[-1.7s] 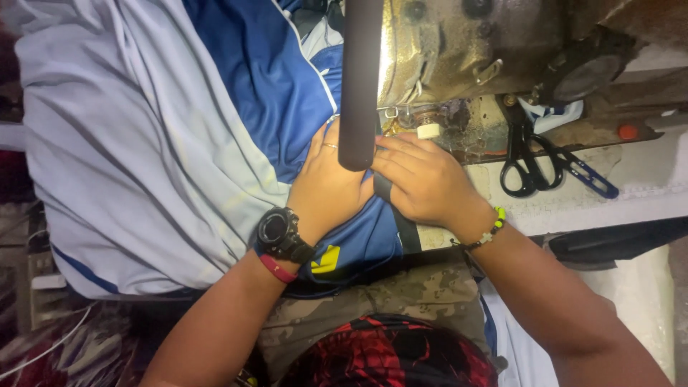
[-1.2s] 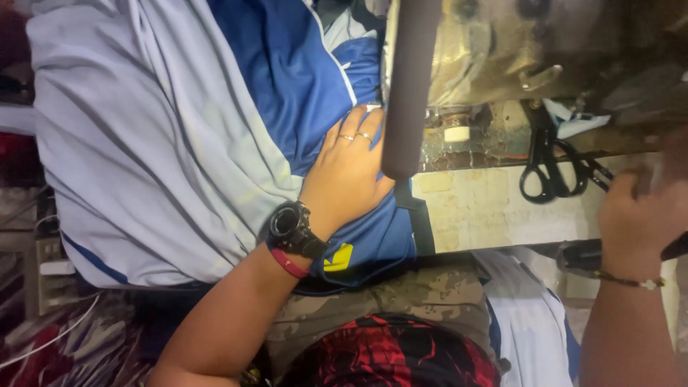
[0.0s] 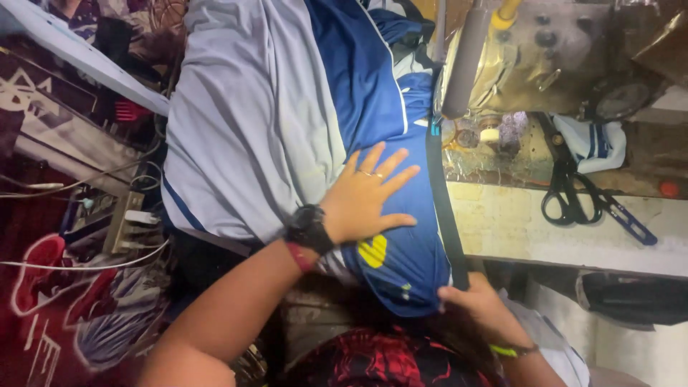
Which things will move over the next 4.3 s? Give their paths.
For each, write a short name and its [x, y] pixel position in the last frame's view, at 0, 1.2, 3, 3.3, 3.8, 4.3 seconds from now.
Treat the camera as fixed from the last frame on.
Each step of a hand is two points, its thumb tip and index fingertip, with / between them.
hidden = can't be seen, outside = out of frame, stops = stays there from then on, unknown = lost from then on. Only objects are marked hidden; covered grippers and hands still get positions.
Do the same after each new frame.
black fabric strip: [446, 220] [452, 218] [411, 207] [416, 210] [459, 217] [440, 201]
left hand: [416, 220]/[416, 164] [442, 237]/[445, 189] [409, 225]/[418, 237] [420, 235]/[431, 250] [473, 263]/[471, 274] [446, 255]/[445, 239]
right hand: [436, 287]/[436, 288] [444, 269]/[475, 291] unknown

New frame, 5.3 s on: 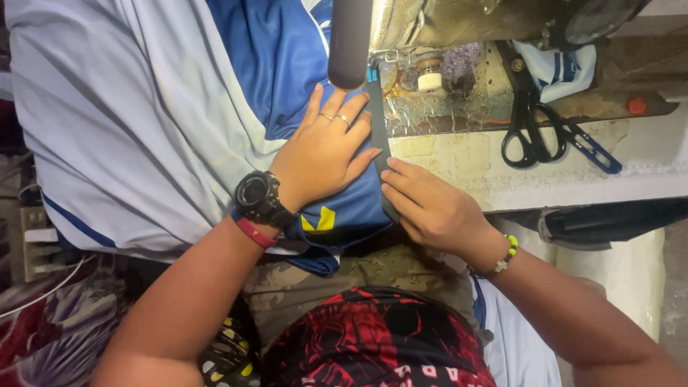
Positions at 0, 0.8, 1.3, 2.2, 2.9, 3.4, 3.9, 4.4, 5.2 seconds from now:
blue and light gray sports garment: [204, 124] [202, 128] [203, 132] [199, 89] [202, 90] [206, 132] [188, 138] [193, 129] [199, 115]
black fabric strip: [385, 167] [381, 169] [381, 170] [401, 207] [393, 179] [415, 171] [390, 188] [386, 192] [347, 204]
left hand: [378, 149]/[368, 117] [380, 160]/[368, 118] [374, 163]/[369, 131] [357, 103]/[357, 73] [328, 121]/[307, 64] [303, 173]/[278, 123] [379, 271]/[377, 237] [377, 207]/[371, 183] [351, 247]/[320, 270]
right hand: [392, 200]/[379, 184] [395, 206]/[379, 189] [390, 205]/[379, 188] [381, 148]/[369, 117] [383, 133]/[365, 116] [432, 179]/[404, 150] [401, 228]/[391, 231] [384, 239]/[383, 233] [373, 299]/[365, 277]

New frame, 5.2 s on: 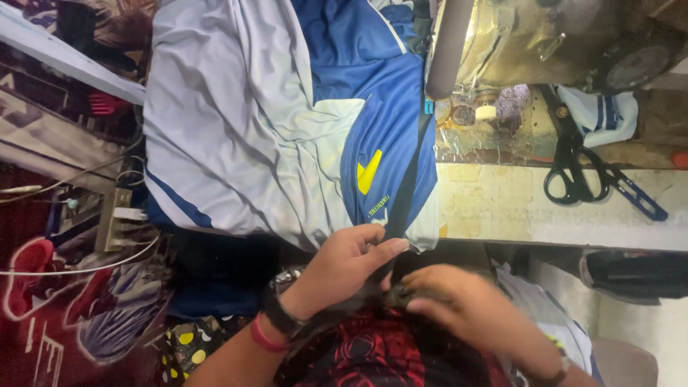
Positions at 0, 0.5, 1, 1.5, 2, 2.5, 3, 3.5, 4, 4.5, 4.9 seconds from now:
blue and light gray sports garment: [288, 124] [288, 124] [289, 120] [293, 123] [289, 119] [287, 121] [284, 118] [288, 109] [287, 103] [287, 107] [291, 118]
black fabric strip: [401, 210] [452, 207] [481, 176] [489, 173] [431, 176] [429, 187] [428, 194] [432, 185] [436, 177] [454, 189] [483, 187]
left hand: [405, 243]/[375, 260] [478, 273]/[451, 270] [440, 219]/[437, 168] [434, 225]/[434, 168] [429, 225]/[429, 200] [424, 168]/[430, 150] [417, 160]/[420, 143] [414, 132]/[426, 117] [418, 151]/[419, 129] [425, 194]/[431, 152] [432, 213]/[439, 167]
right hand: [413, 303]/[405, 283] [460, 174]/[441, 162] [471, 152]/[467, 137] [477, 141]/[472, 135] [440, 178]/[422, 170] [438, 187]/[422, 175] [431, 185]/[422, 174] [430, 157]/[426, 147] [432, 144]/[428, 135] [440, 179]/[438, 163] [466, 163]/[466, 153]

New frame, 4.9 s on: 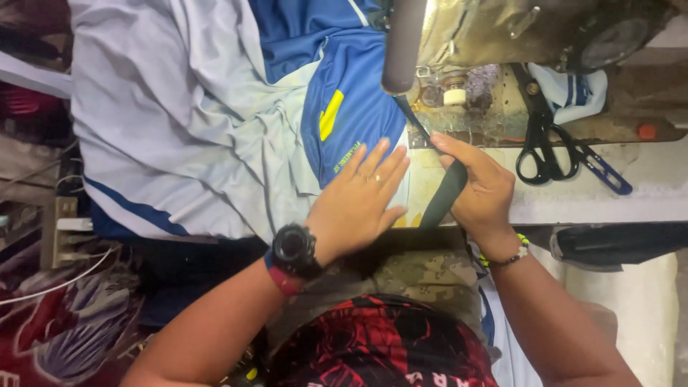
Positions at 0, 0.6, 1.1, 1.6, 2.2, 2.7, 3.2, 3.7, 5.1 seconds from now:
black fabric strip: [454, 177] [451, 176] [451, 175] [450, 180] [398, 163] [412, 165] [433, 168] [434, 168] [438, 175]
left hand: [404, 205]/[408, 157] [395, 215]/[403, 168] [398, 219]/[402, 191] [404, 195]/[407, 147] [402, 220]/[394, 200] [407, 200]/[405, 181] [410, 176]/[405, 125] [411, 187]/[405, 125] [412, 200]/[405, 146]
right hand: [435, 153]/[435, 143] [436, 150]/[433, 146] [433, 150]/[431, 148] [434, 151]/[433, 148] [412, 189]/[387, 177] [420, 174]/[407, 159] [436, 158]/[428, 154] [432, 162]/[427, 157] [430, 161]/[425, 154]

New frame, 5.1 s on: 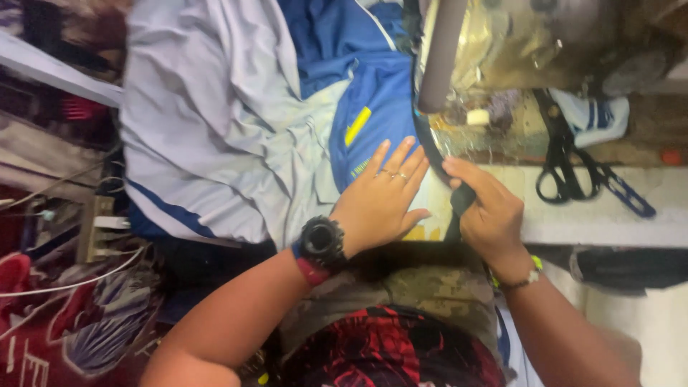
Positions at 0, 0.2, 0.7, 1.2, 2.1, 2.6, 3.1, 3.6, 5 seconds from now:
black fabric strip: [458, 191] [484, 182] [423, 179] [420, 179] [420, 181] [419, 179] [419, 206] [434, 208] [448, 170]
left hand: [431, 214]/[426, 162] [426, 233]/[429, 194] [425, 239]/[419, 221] [413, 180]/[412, 150] [409, 182]/[412, 159] [409, 180]/[411, 160] [407, 152]/[411, 134] [405, 128]/[404, 111] [415, 182]/[427, 148]
right hand: [451, 178]/[446, 171] [467, 164]/[461, 158] [436, 207]/[416, 191] [430, 214]/[414, 196] [424, 217]/[412, 197] [420, 210]/[412, 197] [434, 182]/[425, 183] [424, 156]/[422, 149] [443, 152]/[436, 146]

